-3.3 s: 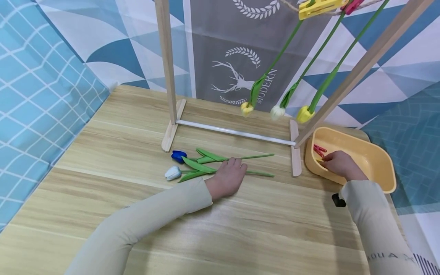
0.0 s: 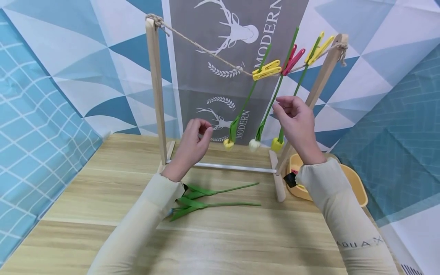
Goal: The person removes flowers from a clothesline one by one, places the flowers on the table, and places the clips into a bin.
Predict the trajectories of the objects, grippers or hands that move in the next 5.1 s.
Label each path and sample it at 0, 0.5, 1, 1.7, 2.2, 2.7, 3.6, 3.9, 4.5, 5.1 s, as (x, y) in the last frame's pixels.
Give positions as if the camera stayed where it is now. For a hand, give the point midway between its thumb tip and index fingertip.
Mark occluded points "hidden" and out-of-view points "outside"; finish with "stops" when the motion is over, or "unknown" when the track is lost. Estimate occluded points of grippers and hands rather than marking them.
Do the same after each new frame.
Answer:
pale yellow tulip: (247, 100) (247, 100) (247, 100) (247, 100) (247, 100) (247, 100) (247, 101) (246, 100) (240, 98) (218, 137)
yellow clothespin: (267, 71) (267, 71) (267, 71) (266, 70) (266, 71) (266, 72) (266, 72) (267, 71) (275, 58) (303, 76)
left hand: (207, 128) (208, 119) (216, 109) (233, 95) (241, 92) (245, 91) (249, 91) (249, 90) (239, 95) (233, 132)
right hand: (273, 101) (272, 92) (277, 73) (272, 62) (272, 62) (269, 66) (270, 67) (271, 66) (283, 55) (309, 74)

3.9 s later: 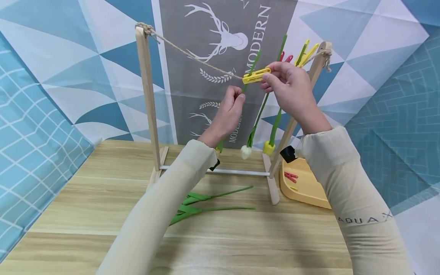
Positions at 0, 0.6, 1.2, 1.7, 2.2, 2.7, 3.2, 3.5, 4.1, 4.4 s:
pale yellow tulip: (238, 105) (232, 103) (210, 141) (196, 167) (198, 174) (202, 175) (206, 175) stops
yellow clothespin: (256, 76) (263, 65) (289, 82) (297, 112) (302, 134) (304, 162) (304, 173) (299, 177) (298, 181) (297, 181)
left hand: (239, 95) (230, 100) (225, 136) (218, 165) (217, 174) (220, 179) stops
right hand: (260, 72) (270, 61) (296, 80) (304, 112) (309, 135) (309, 163) (308, 174) (303, 177) (302, 180) (301, 183)

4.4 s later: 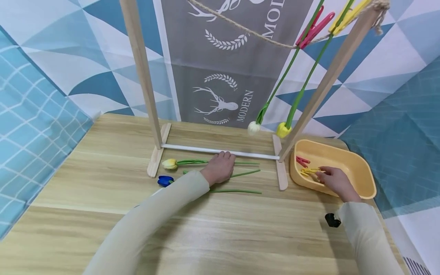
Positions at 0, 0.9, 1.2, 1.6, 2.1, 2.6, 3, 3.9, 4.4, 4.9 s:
pale yellow tulip: (210, 162) (201, 168) (199, 168) (209, 188) stops
left hand: (229, 164) (227, 164) (227, 164) (226, 164) (220, 156) (217, 135) (228, 118) (262, 83) (278, 76) (283, 79)
right hand: (317, 172) (314, 177) (314, 178) (314, 177) (320, 160) (314, 140) (307, 112) (327, 25) (327, 7) (327, 8)

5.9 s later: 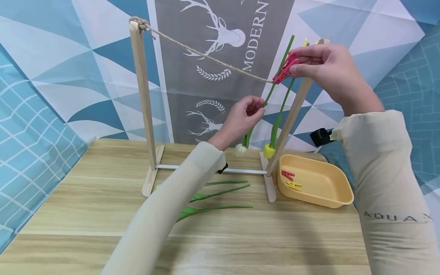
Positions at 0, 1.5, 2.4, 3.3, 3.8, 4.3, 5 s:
cream white tulip: (267, 99) (255, 106) (221, 164) (199, 207) (197, 218) stops
red clothespin: (286, 68) (298, 57) (323, 119) (308, 157) (300, 168) (300, 171) (299, 176)
left hand: (261, 106) (255, 111) (228, 164) (211, 206) (208, 217) (207, 219) (205, 219)
right hand: (287, 60) (304, 49) (327, 116) (311, 155) (302, 166) unknown

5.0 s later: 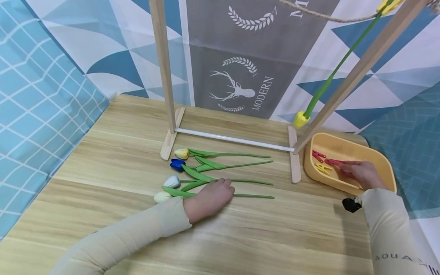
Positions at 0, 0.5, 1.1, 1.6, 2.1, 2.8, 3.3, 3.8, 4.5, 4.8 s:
bright yellow tulip: (341, 64) (341, 64) (341, 64) (341, 64) (341, 64) (341, 64) (341, 64) (341, 64) (350, 66) (351, 69)
yellow clothespin: (390, 6) (390, 6) (390, 6) (390, 6) (390, 6) (390, 6) (390, 6) outside stops
left hand: (222, 197) (221, 197) (220, 197) (226, 180) (243, 147) (283, 91) (319, 47) (344, 36) (360, 41) (364, 43)
right hand: (340, 165) (338, 168) (336, 168) (345, 147) (353, 123) (381, 64) outside outside outside outside

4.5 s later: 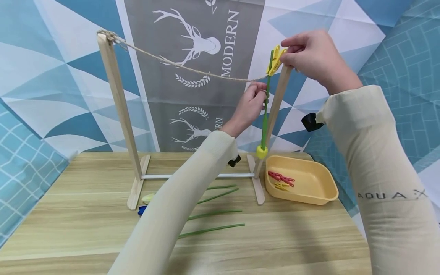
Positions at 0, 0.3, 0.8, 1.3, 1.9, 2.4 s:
bright yellow tulip: (266, 103) (267, 105) (260, 103) (251, 106) (240, 109) (221, 137)
yellow clothespin: (276, 60) (277, 60) (278, 58) (280, 59) (288, 52) (309, 68)
left hand: (264, 89) (266, 90) (262, 88) (260, 86) (254, 89) (242, 136)
right hand: (279, 47) (276, 50) (278, 48) (283, 53) (293, 48) (315, 68)

